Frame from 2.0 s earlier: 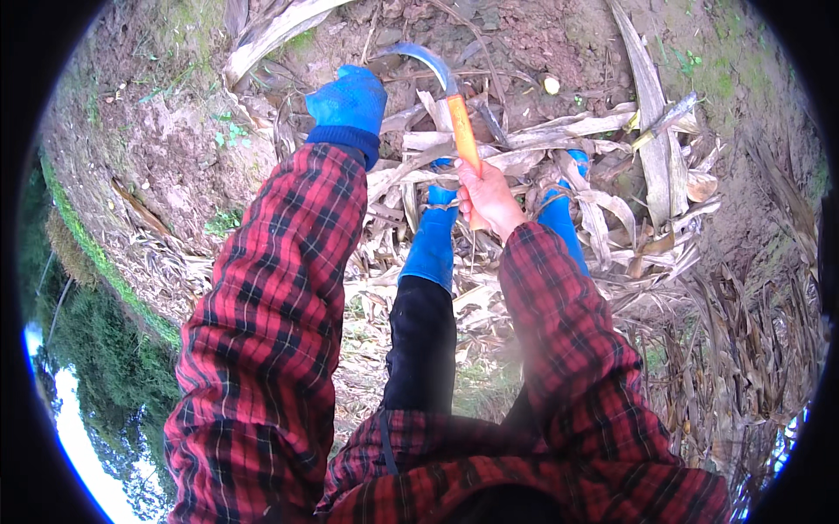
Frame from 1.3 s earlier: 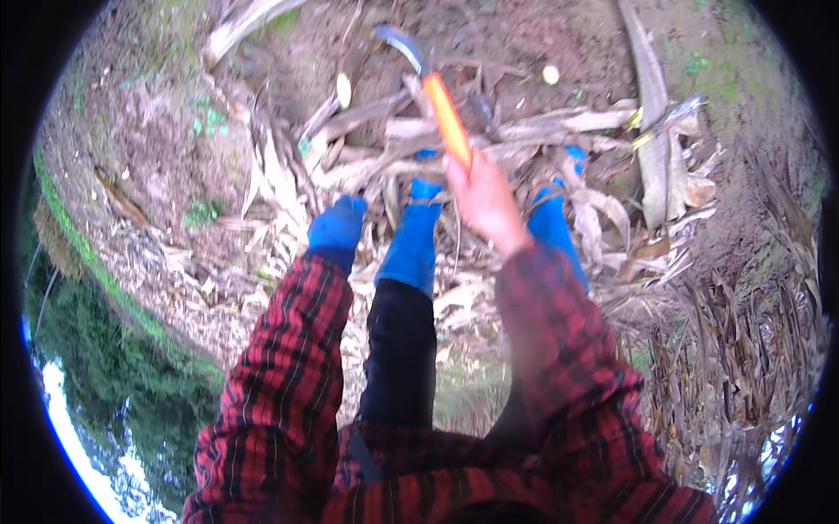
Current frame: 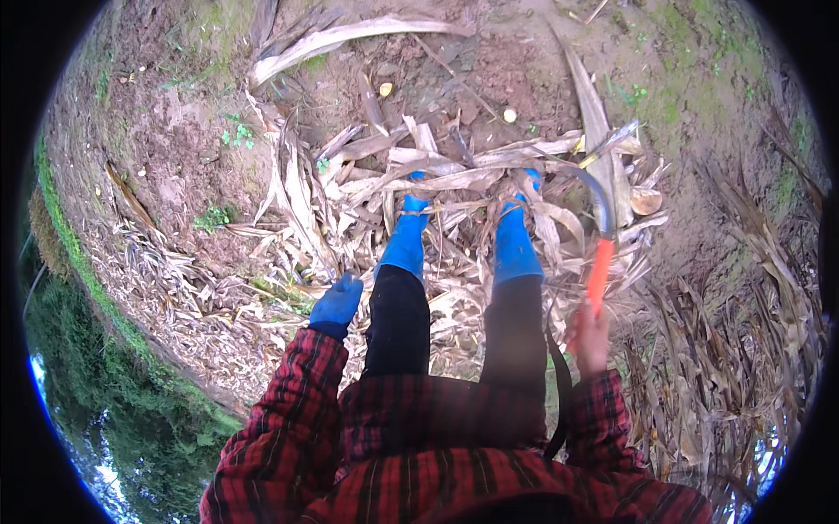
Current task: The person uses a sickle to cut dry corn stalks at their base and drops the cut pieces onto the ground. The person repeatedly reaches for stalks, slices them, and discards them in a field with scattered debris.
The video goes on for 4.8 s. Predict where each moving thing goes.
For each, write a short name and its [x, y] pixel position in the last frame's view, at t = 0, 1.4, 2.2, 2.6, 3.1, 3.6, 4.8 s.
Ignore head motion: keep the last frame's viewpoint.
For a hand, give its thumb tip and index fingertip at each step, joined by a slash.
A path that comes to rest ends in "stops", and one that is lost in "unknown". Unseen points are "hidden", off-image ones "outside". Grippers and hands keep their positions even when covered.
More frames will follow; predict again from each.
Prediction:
sickle with orange handle: [604, 244] [706, 297] hidden hidden hidden hidden hidden
left hand: [358, 282]/[351, 282] [441, 93]/[411, 94] unknown
right hand: [587, 300]/[582, 312] [683, 335]/[675, 335] [816, 227]/[807, 230] [814, 174]/[806, 184] unknown

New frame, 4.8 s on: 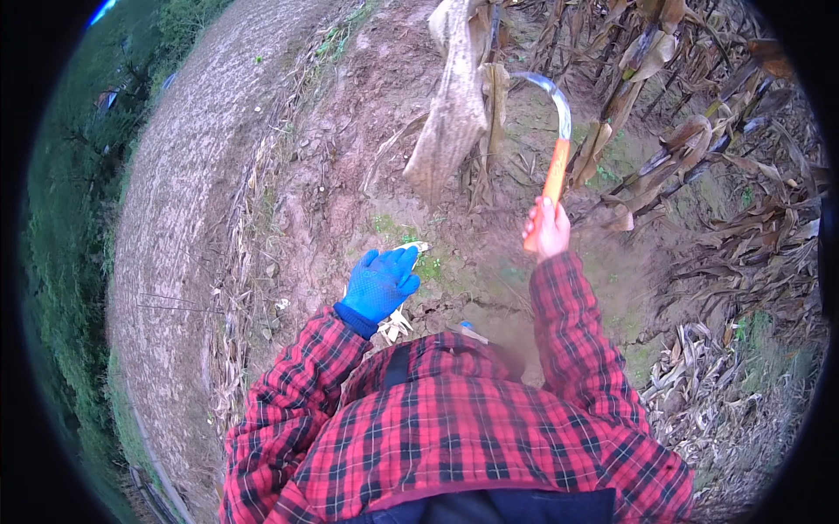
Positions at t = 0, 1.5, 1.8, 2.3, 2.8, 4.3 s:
sickle with orange handle: [562, 143] [406, 258] [482, 467] [492, 366] [395, 296] [417, 261]
thin dry corn stalk: [493, 92] [371, 154] [406, 234] [428, 326] [430, 278] [398, 220]
left hand: [417, 280]/[415, 250] [347, 136]/[341, 134] [386, 236]/[376, 231] [379, 318]/[400, 304] [412, 241]/[402, 258] [361, 183]/[388, 190]
right hand: [545, 198]/[536, 201] [381, 302]/[379, 306] [412, 453]/[412, 455] [436, 338]/[437, 342] [379, 289]/[387, 300] [398, 230]/[402, 230]

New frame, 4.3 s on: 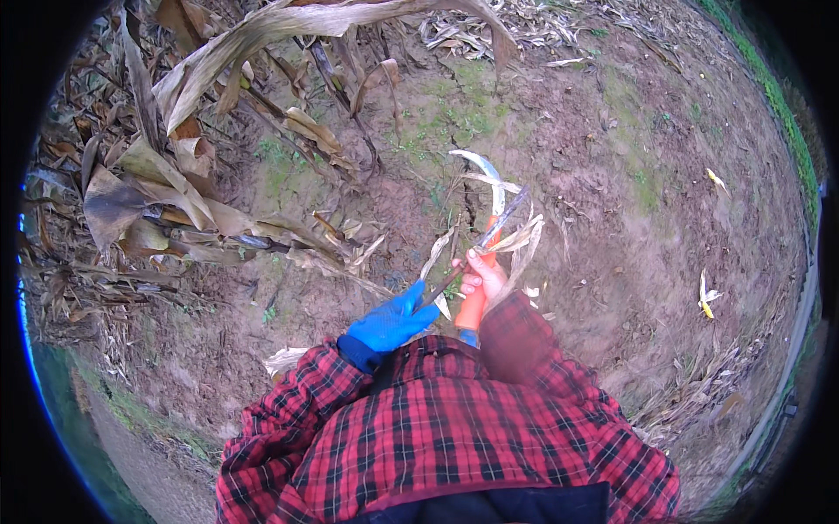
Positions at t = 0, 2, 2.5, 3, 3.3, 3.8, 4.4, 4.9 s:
sickle with orange handle: [494, 220] [394, 293] [218, 241] [204, 234] [228, 269] [288, 267] [266, 262] [261, 242]
thick leafy dry corn stalk: [151, 210] [151, 210] [144, 231] [196, 196] [205, 206] [189, 296] [246, 354] [237, 355]
left hand: [430, 314]/[424, 288] [222, 271]/[213, 255] [180, 240]/[173, 216] [269, 361]/[261, 350] [306, 394]/[298, 388] [256, 363]/[239, 357] [249, 332]/[236, 331] [254, 322]/[241, 323]
right hand: [469, 253]/[466, 253] [435, 322]/[435, 308] [244, 276]/[250, 272] [224, 263]/[231, 271] [258, 293]/[263, 305] [328, 293]/[338, 303] [305, 294]/[316, 293] [309, 268]/[319, 268]

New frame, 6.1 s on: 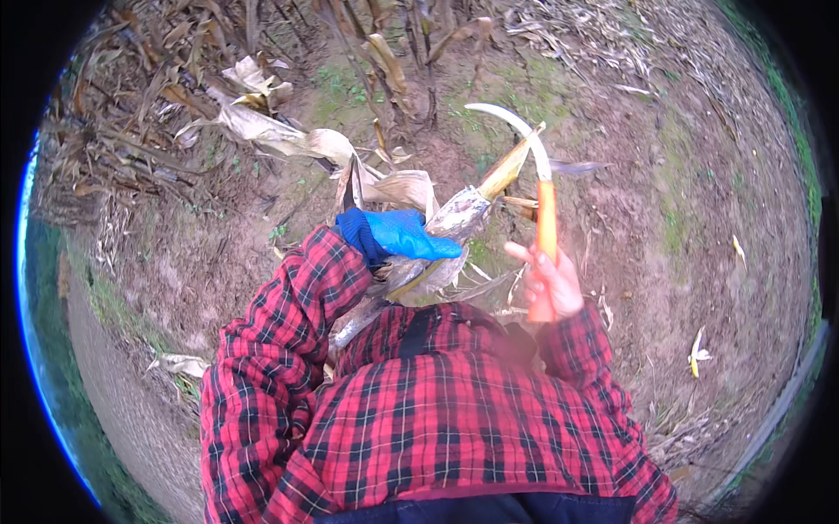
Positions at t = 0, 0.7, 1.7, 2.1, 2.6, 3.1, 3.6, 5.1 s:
sickle with orange handle: [545, 183] [578, 159] [490, 266] [482, 276] [600, 278] [544, 237] [482, 246] [575, 202]
thick leafy dry corn stalk: [417, 255] [461, 278] [466, 258] [464, 281] [275, 179] [439, 229] [372, 183] [456, 214]
left hand: [457, 257]/[429, 256] [444, 300]/[429, 290] [454, 270]/[460, 291] [456, 305]/[457, 324] [309, 201]/[318, 209] [457, 241]/[443, 258] [398, 189]/[391, 182] [463, 248]/[452, 248]
right hand: [540, 251]/[543, 246] [544, 203]/[549, 212] [507, 285]/[515, 283] [502, 271]/[508, 272] [587, 305]/[593, 303] [541, 267]/[545, 270] [488, 270]/[488, 288] [547, 238]/[550, 239]

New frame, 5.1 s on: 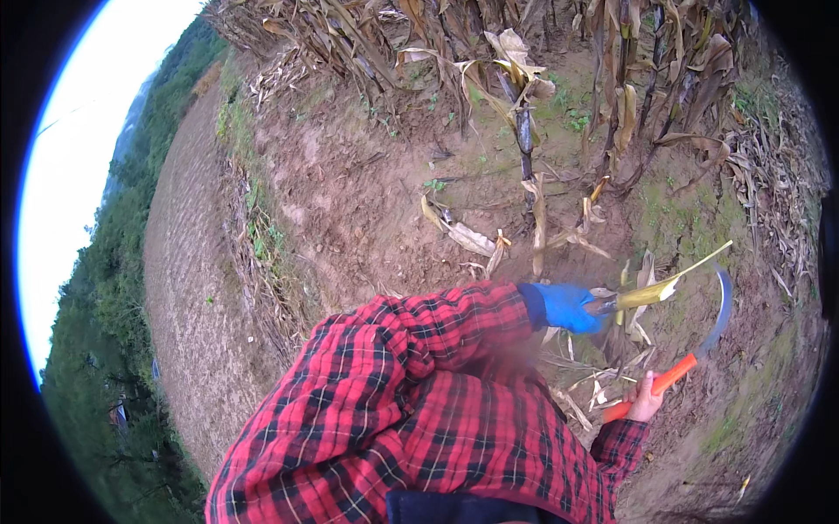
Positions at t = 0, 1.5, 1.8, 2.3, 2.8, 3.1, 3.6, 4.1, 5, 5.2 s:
sickle with orange handle: [692, 359] [656, 374] [603, 353] [603, 345] [579, 370] [660, 410] [691, 346] [561, 325] [630, 301] [628, 272]
thick leafy dry corn stalk: [613, 303] [550, 313] [553, 319] [570, 333] [553, 364] [511, 210] [568, 351] [560, 313] [595, 303] [596, 325]
left hand: [599, 335]/[588, 326] [552, 330]/[551, 326] [551, 335]/[548, 335] [571, 336]/[571, 338] [553, 377]/[531, 393] [548, 219]/[533, 220] [564, 368]/[562, 365] [556, 329]/[553, 330] [651, 278]/[638, 270] [653, 343]/[672, 285]
right hand: [652, 372]/[652, 373] [628, 377]/[630, 377] [601, 373]/[607, 373] [600, 364]/[605, 365] [604, 365]/[608, 370] [632, 409]/[635, 408] [654, 340]/[650, 346] [566, 354]/[570, 354] [591, 336]/[595, 323] [592, 318]/[583, 314]

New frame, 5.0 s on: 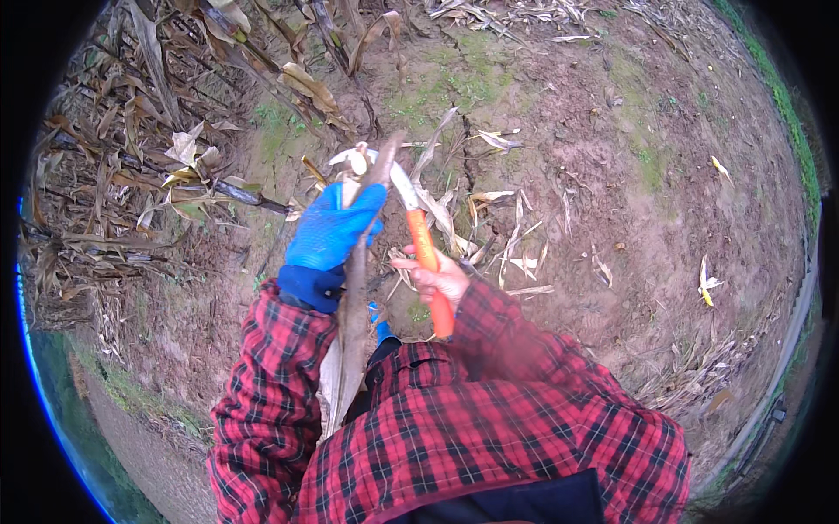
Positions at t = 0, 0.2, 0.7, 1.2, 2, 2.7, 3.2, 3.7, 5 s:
sickle with orange handle: [414, 212] [376, 204] [456, 208] [421, 274] [459, 209] [451, 248] [419, 265] [558, 237] [566, 250]
thick leafy dry corn stalk: [357, 269] [402, 266] [368, 266] [386, 286] [361, 244] [375, 265] [384, 280] [253, 287] [225, 305]
left hand: [372, 197]/[365, 201] [436, 235]/[403, 173] [376, 282]/[371, 278] [397, 301]/[402, 306] [367, 220]/[361, 220] [377, 291]/[369, 293] [401, 300]/[405, 300] [265, 263]/[270, 269] [246, 281]/[259, 283]
right hand: [415, 274]/[413, 258] [388, 269]/[386, 270] [443, 244]/[450, 242] [443, 284]/[452, 278] [446, 255]/[445, 251] [444, 244]/[444, 250] [435, 281]/[437, 273] [542, 268]/[550, 265] [551, 276]/[555, 271]

